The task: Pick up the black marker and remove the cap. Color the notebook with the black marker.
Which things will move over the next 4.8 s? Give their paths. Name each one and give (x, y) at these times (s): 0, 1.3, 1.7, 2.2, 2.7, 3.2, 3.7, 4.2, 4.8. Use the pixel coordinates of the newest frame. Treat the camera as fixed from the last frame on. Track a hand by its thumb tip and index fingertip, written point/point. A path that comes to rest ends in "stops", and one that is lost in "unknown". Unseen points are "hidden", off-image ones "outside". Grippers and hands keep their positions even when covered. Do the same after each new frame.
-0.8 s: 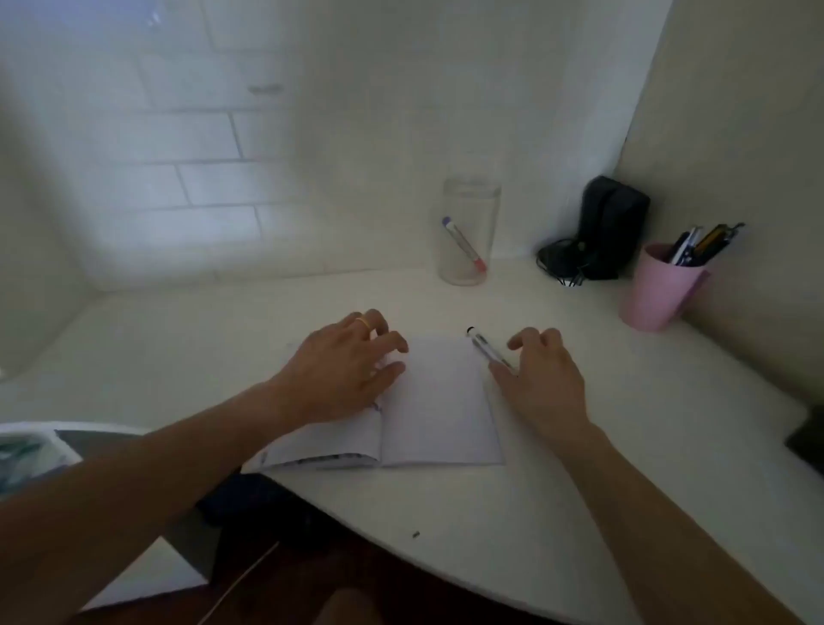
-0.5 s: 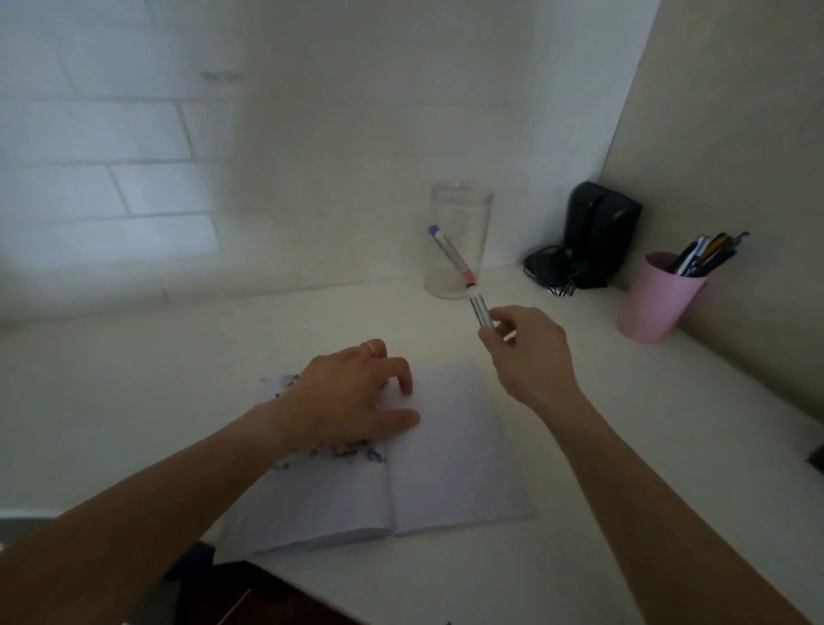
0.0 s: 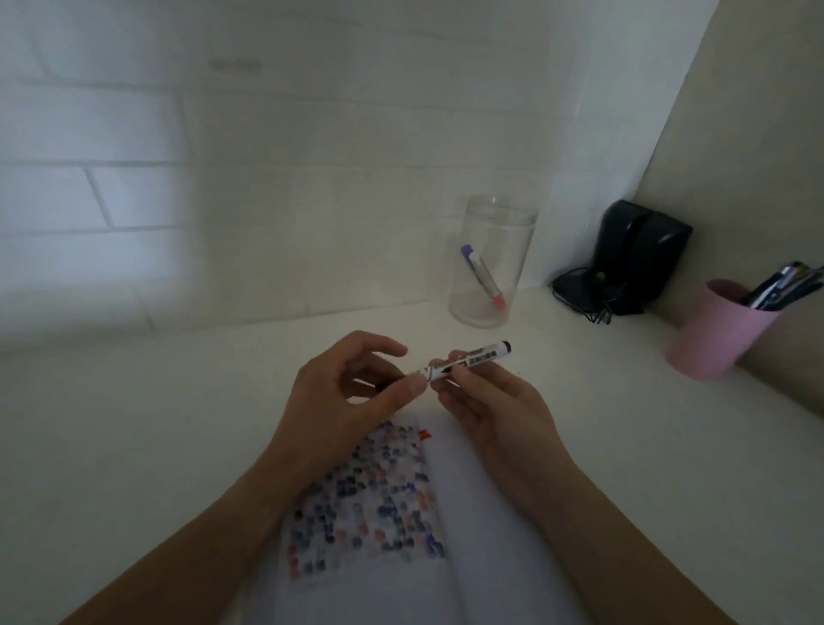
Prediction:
white-barrelled black marker: (451, 366) (551, 350) (511, 357) (509, 390) (496, 399) (498, 400) (497, 402) (505, 395) (527, 375)
black marker cap: (385, 385) (361, 353) (416, 340) (409, 380) (411, 389) stops
left hand: (409, 376)/(404, 361) (347, 334)/(327, 385) (403, 330)/(413, 375) (412, 374)/(433, 383) (416, 388)/(432, 390) (416, 392)/(433, 393) (416, 392)/(432, 393) (416, 392)/(433, 393) (418, 395)/(418, 382)
right hand: (456, 374)/(444, 364) (541, 331)/(520, 345) (474, 360)/(477, 360) (458, 409)/(463, 404) (446, 421)/(450, 417) (448, 425)/(451, 423) (444, 423)/(448, 422) (458, 415)/(458, 415) (502, 377)/(492, 360)

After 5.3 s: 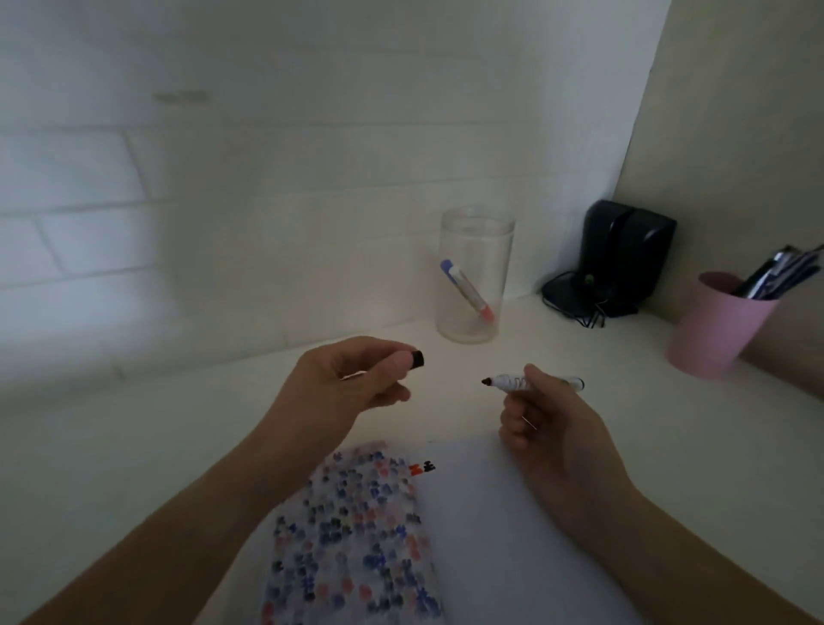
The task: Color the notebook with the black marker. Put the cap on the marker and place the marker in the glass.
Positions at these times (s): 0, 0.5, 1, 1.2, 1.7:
white-barrelled black marker: (534, 384) (518, 392) (506, 400) (502, 400) (505, 382)
black marker cap: (415, 360) (411, 380) (426, 396) (423, 399) (433, 403)
left hand: (404, 361)/(419, 358) (402, 398)/(403, 373) (416, 411)/(417, 385) (414, 409)/(414, 388) (428, 413)/(424, 401)
right hand: (519, 371)/(496, 377) (505, 400)/(492, 378) (488, 411)/(475, 386) (486, 413)/(469, 391) (488, 395)/(472, 373)

